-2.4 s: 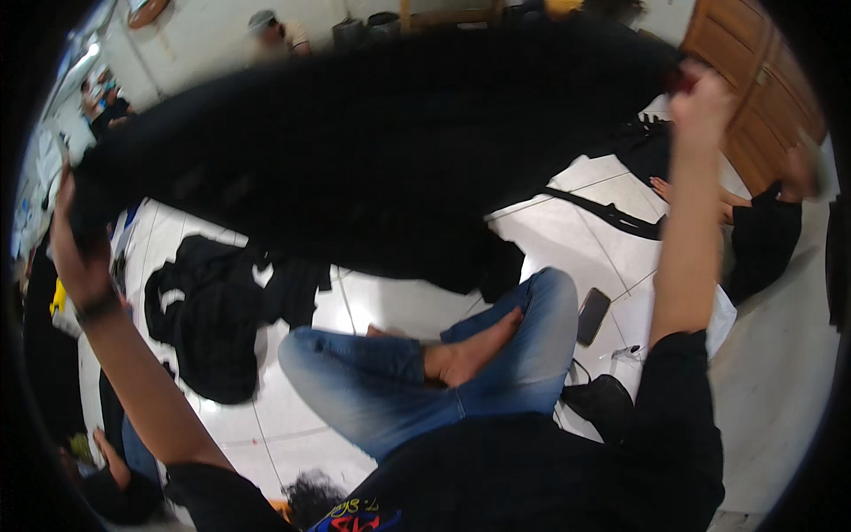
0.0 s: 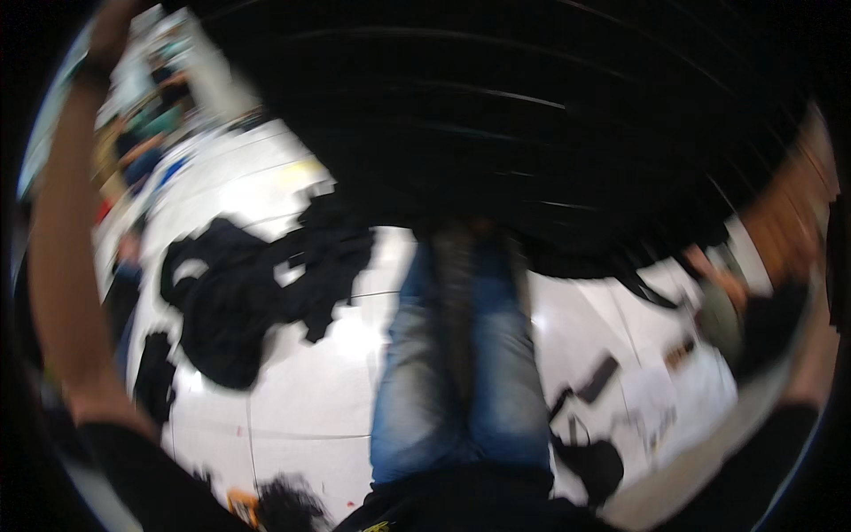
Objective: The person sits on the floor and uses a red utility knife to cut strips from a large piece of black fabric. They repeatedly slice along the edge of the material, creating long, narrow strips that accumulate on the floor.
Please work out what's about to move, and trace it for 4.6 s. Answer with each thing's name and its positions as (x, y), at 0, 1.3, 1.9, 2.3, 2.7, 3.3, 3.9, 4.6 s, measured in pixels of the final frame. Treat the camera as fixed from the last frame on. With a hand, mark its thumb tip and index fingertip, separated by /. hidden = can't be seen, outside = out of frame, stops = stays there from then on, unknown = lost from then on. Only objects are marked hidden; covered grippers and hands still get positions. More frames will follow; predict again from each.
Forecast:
large black fabric panel: (505, 126) (522, 178) (473, 274) (468, 273) (471, 273) (468, 269) (466, 274) (458, 270)
left hand: outside (209, 161)/(203, 134) (330, 337)/(325, 318) (369, 347)/(348, 324) (381, 354)/(359, 329) (381, 352)/(361, 327) (366, 348)/(345, 330) (332, 352)/(322, 351)
right hand: (748, 159)/(745, 162) (681, 205)/(684, 220) (606, 321)/(611, 324) (624, 256)/(633, 253) (628, 255)/(645, 242) (657, 218)/(676, 206) (648, 223)/(665, 207) (501, 303)/(507, 304)

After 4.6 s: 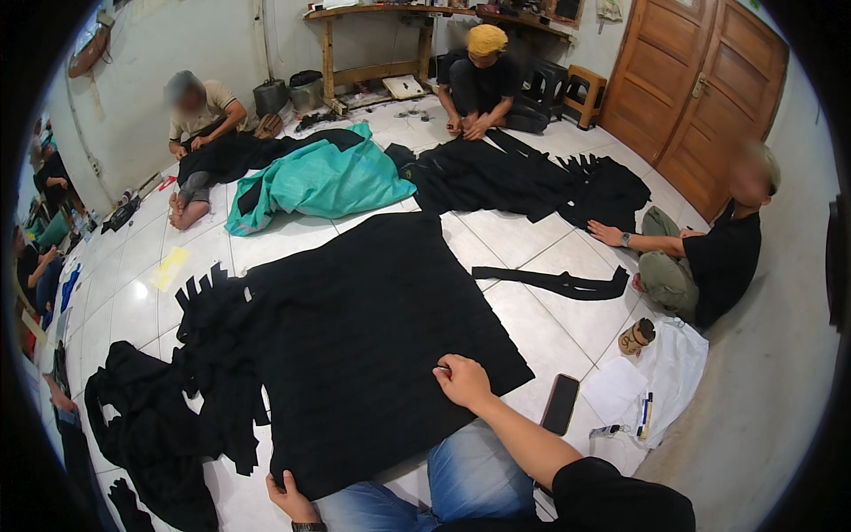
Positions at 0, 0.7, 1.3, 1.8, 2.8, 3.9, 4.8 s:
large black fabric panel: (375, 346) (392, 348) (389, 349) (391, 354) (328, 424) (313, 432) (374, 372)
red-handled thread snips: hidden hidden hidden (441, 427) (353, 502) (316, 512) (516, 370)
left hand: (281, 471)/(273, 468) (278, 476)/(279, 472) (275, 455)/(273, 453) (279, 477)/(274, 469) (313, 511)/(316, 511) (301, 508)/(306, 511) outside
right hand: (436, 369)/(443, 366) (614, 211)/(628, 192) (424, 410)/(440, 403) (446, 427)/(442, 417) (354, 510)/(342, 496) (333, 515)/(317, 503) (503, 367)/(507, 371)

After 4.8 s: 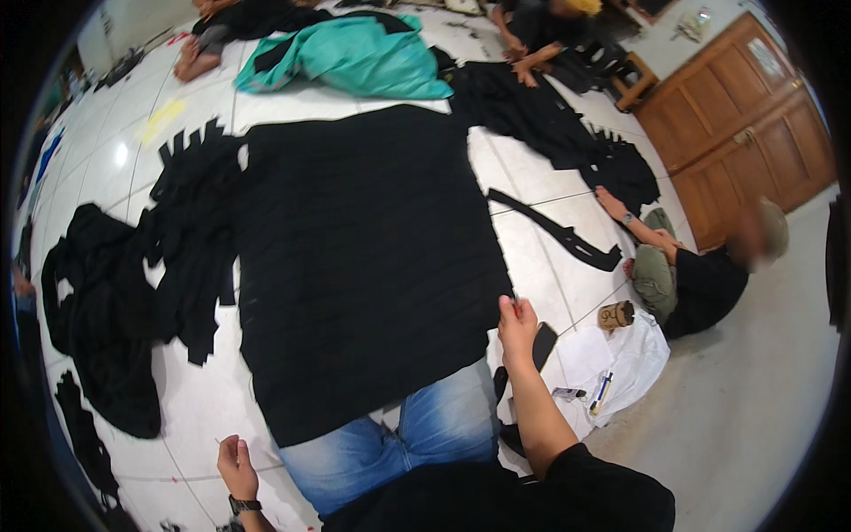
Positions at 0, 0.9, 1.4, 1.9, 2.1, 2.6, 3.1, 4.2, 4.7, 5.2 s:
large black fabric panel: (366, 266) (350, 295) (317, 333) (307, 343) (308, 351) (308, 351) (308, 351) (356, 325) (343, 323) (334, 313)
red-handled thread snips: (515, 306) (501, 344) (295, 414) (274, 414) (273, 404) (285, 416) (283, 438) (531, 363) (284, 369) (259, 367)
left hand: (240, 442)/(236, 438) (299, 414)/(285, 405) (265, 402)/(269, 408) (254, 402)/(260, 409) (252, 402)/(260, 409) (246, 405)/(252, 410) (242, 414)/(247, 418) (300, 465)/(286, 456) (253, 357)/(256, 360) (246, 361)/(252, 365)
right hand: (503, 298)/(505, 303) (503, 316)/(500, 332) (301, 419)/(294, 406) (290, 420)/(276, 405) (288, 410)/(276, 393) (289, 420)/(282, 404) (296, 442)/(285, 428) (516, 367)/(522, 355) (288, 373)/(279, 356) (278, 374)/(263, 358)

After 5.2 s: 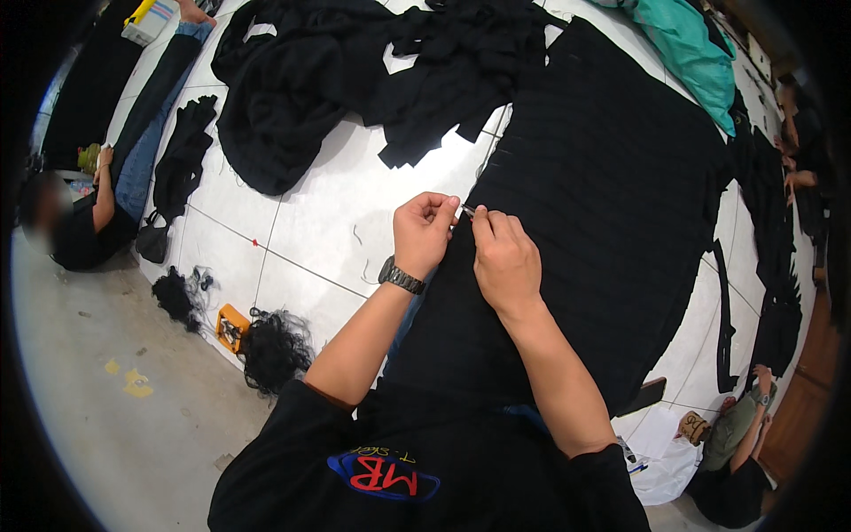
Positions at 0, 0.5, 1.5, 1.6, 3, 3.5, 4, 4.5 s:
large black fabric panel: (585, 226) (576, 241) stops
red-handled thread snips: (471, 214) (473, 236) (458, 241) (458, 241) (447, 277) (472, 302) (457, 309) (444, 304)
left hand: (456, 198)/(455, 206) (444, 203)/(444, 209) (438, 203)/(439, 211) (438, 203)/(439, 211) (425, 257)/(425, 262) (370, 286)/(367, 282) (424, 283)/(426, 288) (375, 276)/(375, 277)
right hand: (484, 234)/(483, 210) (487, 251)/(485, 228) (472, 261)/(471, 237) (472, 261)/(471, 237) (462, 290)/(461, 269) (472, 309)/(477, 288) (462, 317)/(464, 295) (465, 315)/(462, 293)

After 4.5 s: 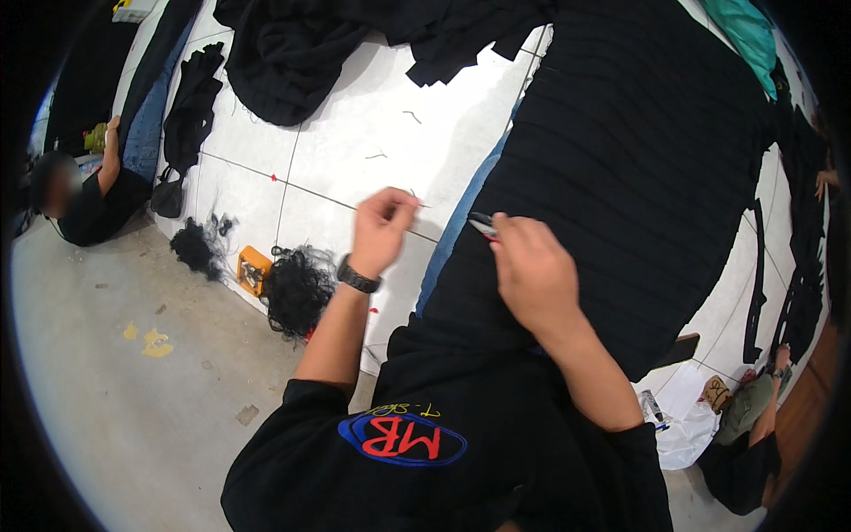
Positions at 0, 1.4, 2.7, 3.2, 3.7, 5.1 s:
large black fabric panel: (625, 180) (611, 217) (630, 186) stops
red-handled thread snips: (487, 229) (642, 412) (499, 168) (511, 156) (517, 161) (608, 172)
left hand: (406, 201)/(406, 203) (432, 340)/(421, 330) (482, 148)/(482, 152) (480, 143)/(478, 149) (475, 146)/(474, 151) (365, 189)/(361, 191)
right hand: (509, 242)/(507, 217) (627, 406)/(639, 417) (514, 190)/(514, 168) (526, 180)/(528, 155) (526, 179)/(529, 162) (611, 186)/(617, 168)

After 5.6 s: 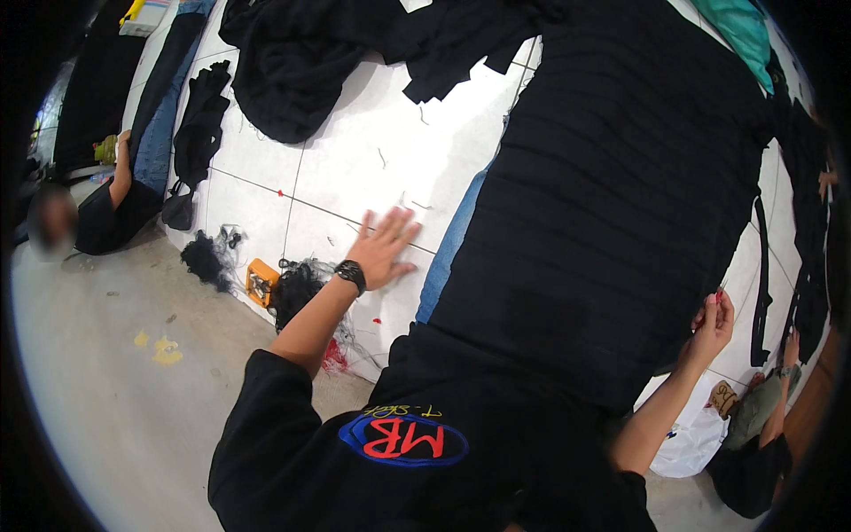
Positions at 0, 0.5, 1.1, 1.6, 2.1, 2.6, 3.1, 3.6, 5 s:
large black fabric panel: (612, 206) (612, 206) (612, 206) (620, 207) (623, 212) (669, 158) (675, 149) (681, 146) (684, 145)
red-handled thread snips: (718, 299) (727, 284) (738, 305) (693, 340) (696, 376) (569, 257) (562, 249) (551, 247) (554, 247)
left hand: (409, 258)/(406, 215) (458, 172)/(437, 133) (310, 254)/(294, 244) (478, 233)/(467, 227) (463, 275)/(453, 258) (511, 200)/(494, 200) (498, 183)/(488, 189) (491, 185)/(493, 192) (498, 177)/(496, 194)
right hand: (713, 296)/(719, 289) (720, 277)/(719, 273) (735, 295)/(723, 296) (689, 322)/(684, 338) (679, 371)/(689, 363) (547, 266)/(558, 241) (542, 251)/(547, 240) (532, 252)/(537, 241) (535, 253)/(541, 243)

